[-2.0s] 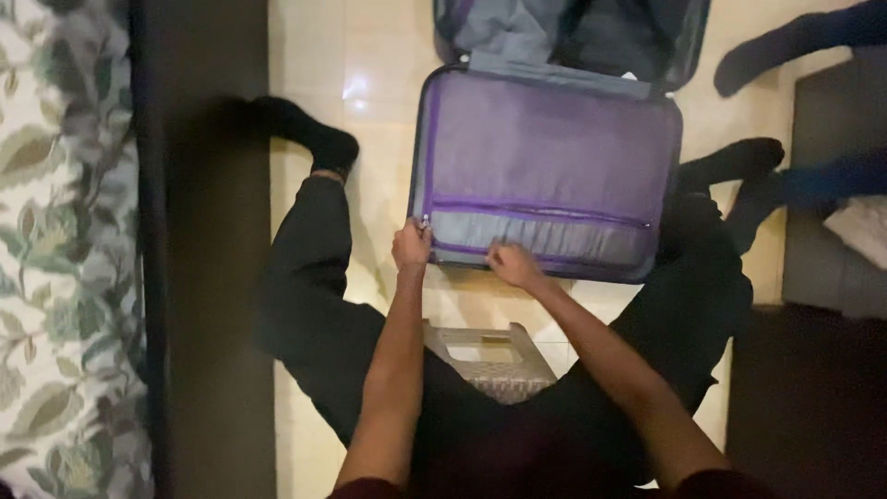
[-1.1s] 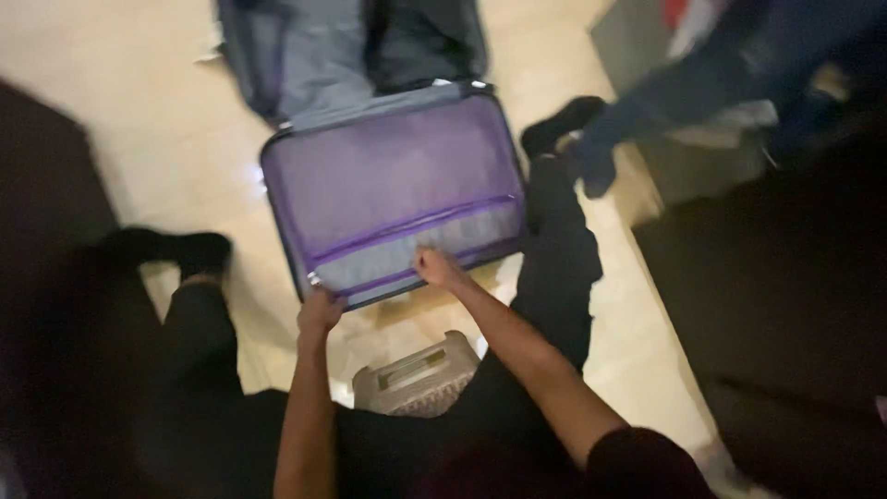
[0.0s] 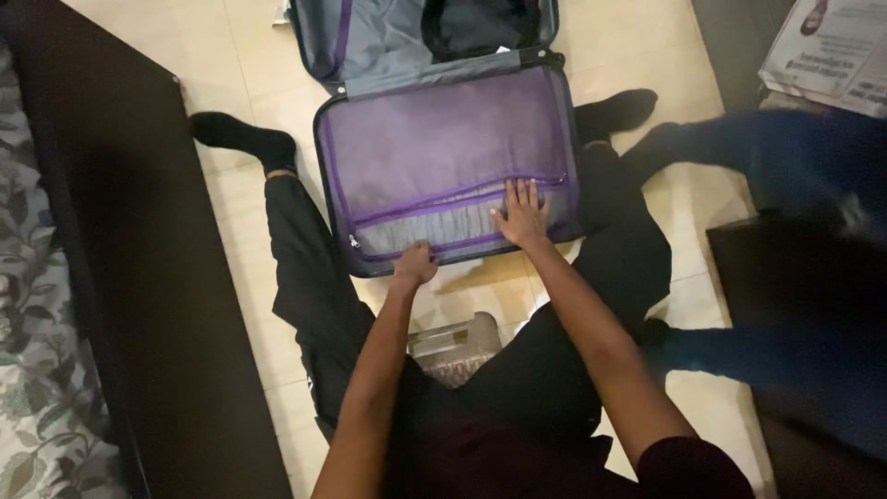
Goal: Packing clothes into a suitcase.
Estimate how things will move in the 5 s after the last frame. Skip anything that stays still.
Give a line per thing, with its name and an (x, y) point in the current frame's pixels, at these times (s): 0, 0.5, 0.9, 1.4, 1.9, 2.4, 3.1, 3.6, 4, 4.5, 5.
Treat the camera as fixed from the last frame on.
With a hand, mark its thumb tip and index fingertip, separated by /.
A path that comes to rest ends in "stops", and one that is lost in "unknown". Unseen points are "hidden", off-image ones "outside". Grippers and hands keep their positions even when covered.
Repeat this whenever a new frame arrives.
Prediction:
open suitcase with purple mesh divider: (438, 125) (438, 125) (438, 125) (438, 125) (438, 125) (425, 124) (405, 126) (389, 133) (356, 246) stops
left hand: (437, 258)/(426, 246) (433, 263)/(425, 255) (431, 261)/(426, 252) (424, 266)/(417, 258) (413, 215)/(403, 188) (395, 207)/(400, 189) (401, 228)/(408, 208) (406, 225)/(405, 201) (186, 334)/(154, 325) outside outside
right hand: (490, 211)/(510, 178) (499, 205)/(527, 185) (498, 208)/(527, 184) (489, 209)/(516, 184) (481, 215)/(509, 188) (477, 212)/(505, 184) (446, 239)/(456, 207) (442, 245)/(452, 225) (425, 253)/(428, 222) (438, 269)/(437, 251) (428, 261)/(437, 265)

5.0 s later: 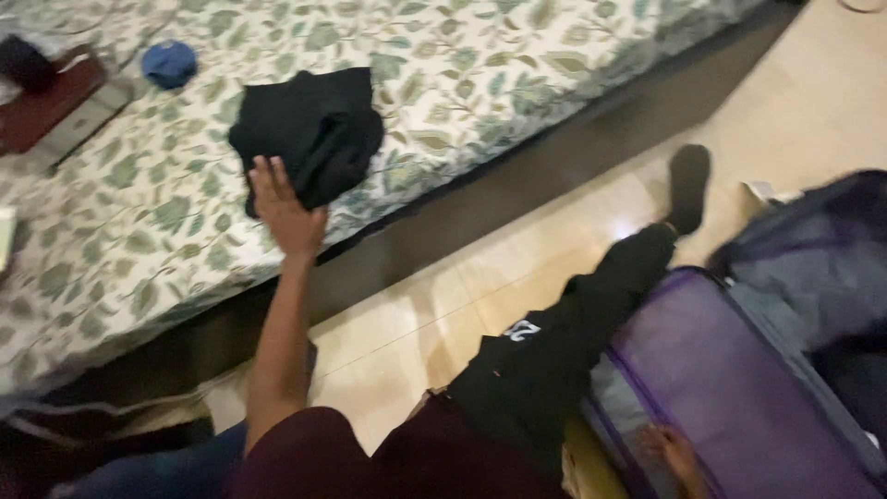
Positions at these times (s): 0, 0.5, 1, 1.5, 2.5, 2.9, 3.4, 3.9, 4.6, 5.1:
open suitcase with purple mesh divider: (762, 353) (762, 353) (762, 353) (762, 353) (762, 353) (762, 353) (762, 353) (762, 353) (762, 353) (785, 445)
small folded black garment: (322, 146) (322, 146) (326, 160) (503, 121) (660, 477) (646, 462) (671, 455) (662, 452) outside (615, 471)
left hand: (318, 197)/(278, 158) (333, 190)/(290, 143) (294, 184)/(288, 135) (426, 181)/(449, 117) (649, 435)/(653, 412) (646, 419)/(642, 410) (650, 426)/(659, 404) (644, 417)/(650, 402) (642, 415)/(653, 402) (620, 410)/(634, 406)
right hand: (645, 428)/(639, 437) (622, 390)/(629, 397) (652, 419)/(648, 422) (685, 462)/(672, 456) outside/(662, 465) outside/(667, 480) outside/(673, 484) outside/(680, 476) outside outside

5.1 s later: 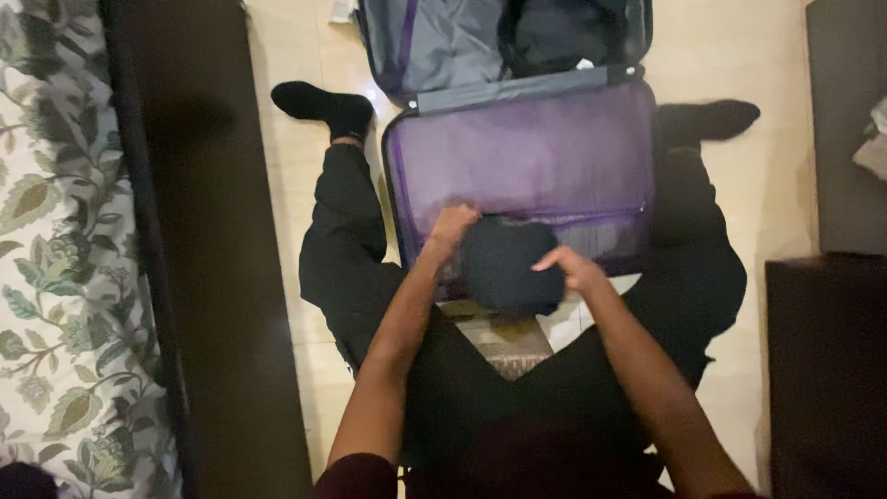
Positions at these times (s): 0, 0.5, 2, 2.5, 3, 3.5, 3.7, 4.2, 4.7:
open suitcase with purple mesh divider: (516, 136) (499, 140) (487, 141) (486, 93) stops
small folded black garment: (510, 263) (513, 233) (432, 154) stops
large folded black garment: outside outside outside outside outside outside outside (501, 226) (532, 209)
left hand: (470, 225)/(472, 211) (472, 213)/(468, 212) (446, 224)/(448, 197) (454, 226)/(457, 204) (143, 437)/(90, 445) outside outside (510, 276)/(496, 272) (573, 261)/(561, 240)
right hand: (543, 286)/(537, 273) (532, 228)/(515, 228) (493, 223)/(456, 214) (527, 186)/(514, 184) (465, 205)/(487, 183) (473, 212)/(469, 206) (458, 220)/(454, 214) (530, 228)/(496, 220) (596, 220)/(566, 206)

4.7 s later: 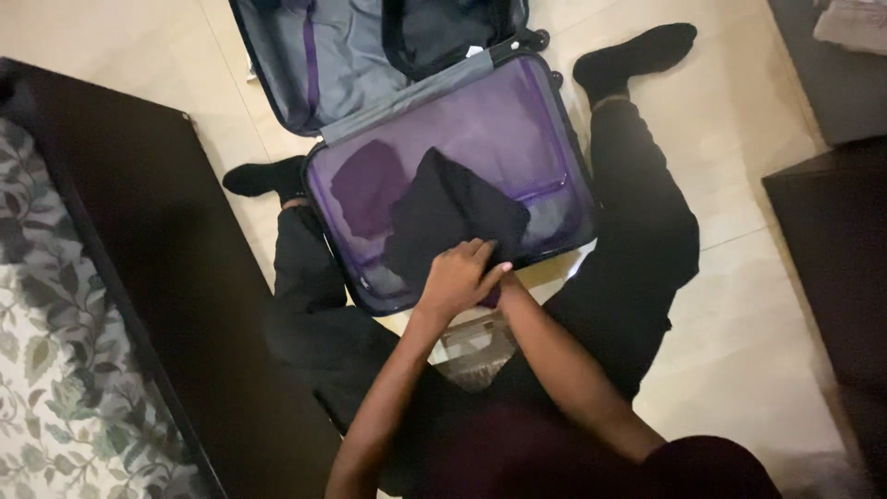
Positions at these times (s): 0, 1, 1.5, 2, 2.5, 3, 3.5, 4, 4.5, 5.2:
open suitcase with purple mesh divider: (423, 132) (433, 115) (410, 100) (397, 93) (397, 109) (385, 89) (388, 96) (383, 84) (388, 87) (406, 111)
large folded black garment: (450, 222) (460, 276) (466, 209) (478, 175) (467, 174) (462, 121) (447, 119) (436, 98) (439, 96) (463, 128)
left hand: (506, 265)/(490, 245) (450, 184)/(451, 176) (452, 199)/(452, 193) (447, 195)/(449, 186) (448, 202)/(451, 194) (451, 208)/(454, 200) (449, 213)/(453, 205) (454, 202)/(455, 198) (445, 210)/(450, 198) (446, 232)/(442, 201)
right hand: (538, 205)/(506, 197) (635, 211)/(599, 204) (530, 162)/(503, 159) (533, 166)/(509, 163) (456, 229)/(499, 210) (484, 152)/(505, 144) (415, 182)/(416, 146) (421, 162)/(422, 120) (443, 147)/(450, 101) (474, 229)/(483, 194)

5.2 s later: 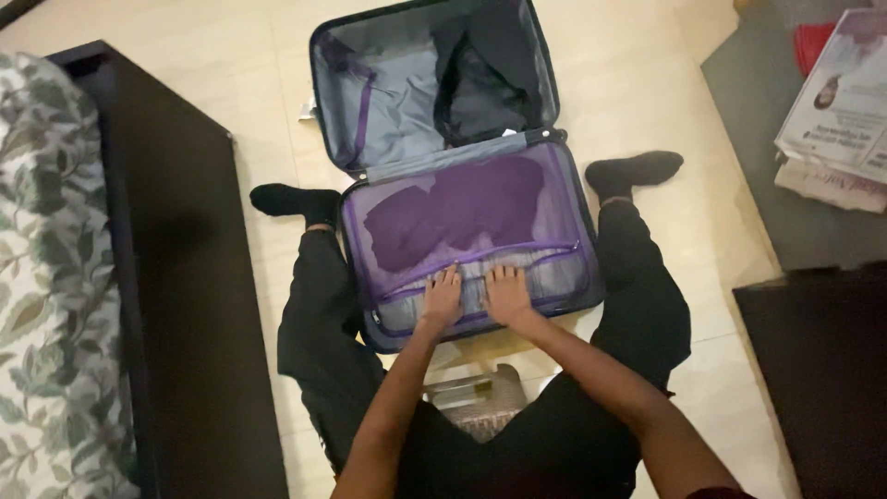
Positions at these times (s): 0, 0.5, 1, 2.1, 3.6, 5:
open suitcase with purple mesh divider: (450, 169) (450, 169) (450, 169) (450, 169) (450, 169) (458, 217)
white garment: hidden outside outside (134, 378) (462, 327) (495, 296)
left hand: (456, 301)/(456, 273) (421, 291)/(404, 263) outside (132, 400)/(119, 375) (454, 314)/(469, 310) (466, 278)/(470, 273)
right hand: (484, 300)/(496, 270) (505, 257)/(508, 250) (494, 257)/(505, 253) (442, 266)/(452, 237) (479, 316)/(494, 284) (498, 304)/(489, 298)

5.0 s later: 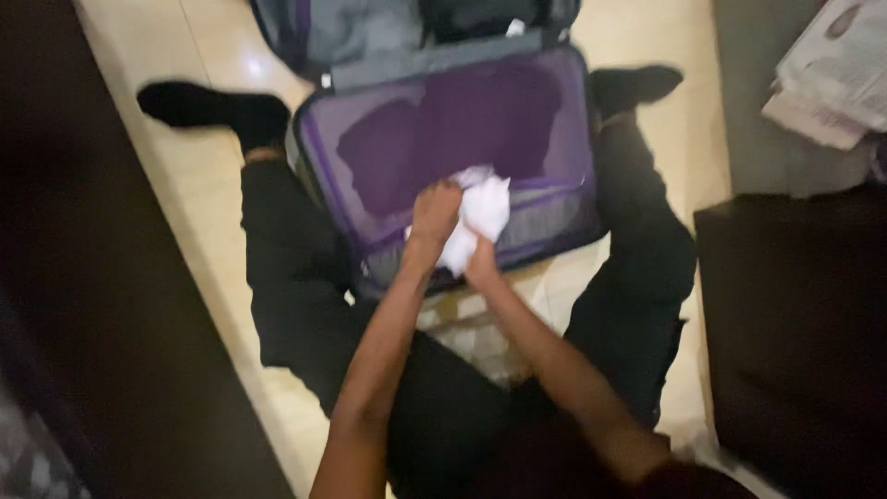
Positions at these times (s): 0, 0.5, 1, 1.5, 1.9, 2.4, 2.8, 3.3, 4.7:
small folded black garment: (381, 155) (381, 155) (381, 155) (381, 155) (381, 155) (381, 155) (381, 155) (351, 144) (346, 144)
white garment: (474, 218) (456, 139) (452, 170) (442, 163) (442, 174) (440, 128) (428, 154) stops
left hand: (446, 201)/(451, 194) (454, 211)/(453, 207) (435, 213)/(438, 199) (447, 213)/(449, 199) (439, 221)/(444, 196) (444, 222)/(444, 212) (438, 223)/(439, 201) (440, 226)/(439, 218) (420, 225)/(423, 210)
right hand: (472, 224)/(461, 216) (457, 175)/(437, 168) (463, 234)/(477, 213) (418, 220)/(418, 200) (433, 244)/(437, 217) (421, 186)/(428, 157) (399, 255)/(404, 219) (418, 231)/(421, 240) (454, 210)/(467, 174)

